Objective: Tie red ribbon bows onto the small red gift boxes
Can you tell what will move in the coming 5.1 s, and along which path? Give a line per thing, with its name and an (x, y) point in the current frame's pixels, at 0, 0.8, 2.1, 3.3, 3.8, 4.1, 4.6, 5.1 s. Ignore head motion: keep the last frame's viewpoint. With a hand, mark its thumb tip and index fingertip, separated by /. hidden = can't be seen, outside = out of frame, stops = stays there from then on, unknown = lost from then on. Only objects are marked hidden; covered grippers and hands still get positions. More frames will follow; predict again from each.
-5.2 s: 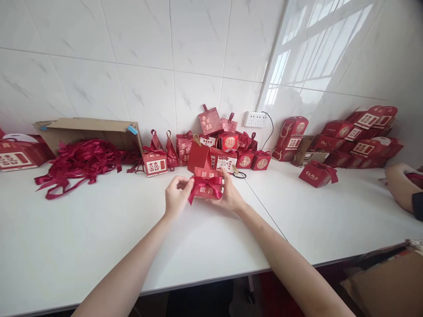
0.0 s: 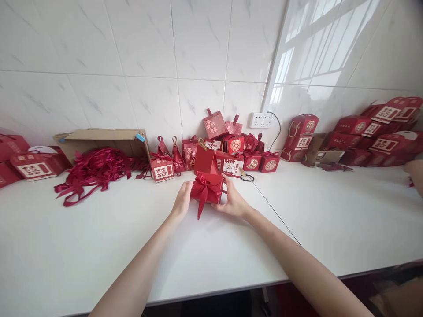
left hand: (192, 179)/(197, 184) (209, 197)/(208, 196) (200, 188)/(197, 193) (202, 185)/(198, 189) (200, 184)/(195, 189) (199, 184)/(194, 189) (214, 199)/(210, 205) (191, 182)/(189, 187)
right hand: (213, 205)/(220, 172) (216, 198)/(223, 172) (222, 185)/(224, 188) (223, 183)/(227, 186) (223, 181)/(227, 187) (215, 197)/(223, 170) (212, 200)/(228, 165) (215, 197)/(219, 171)

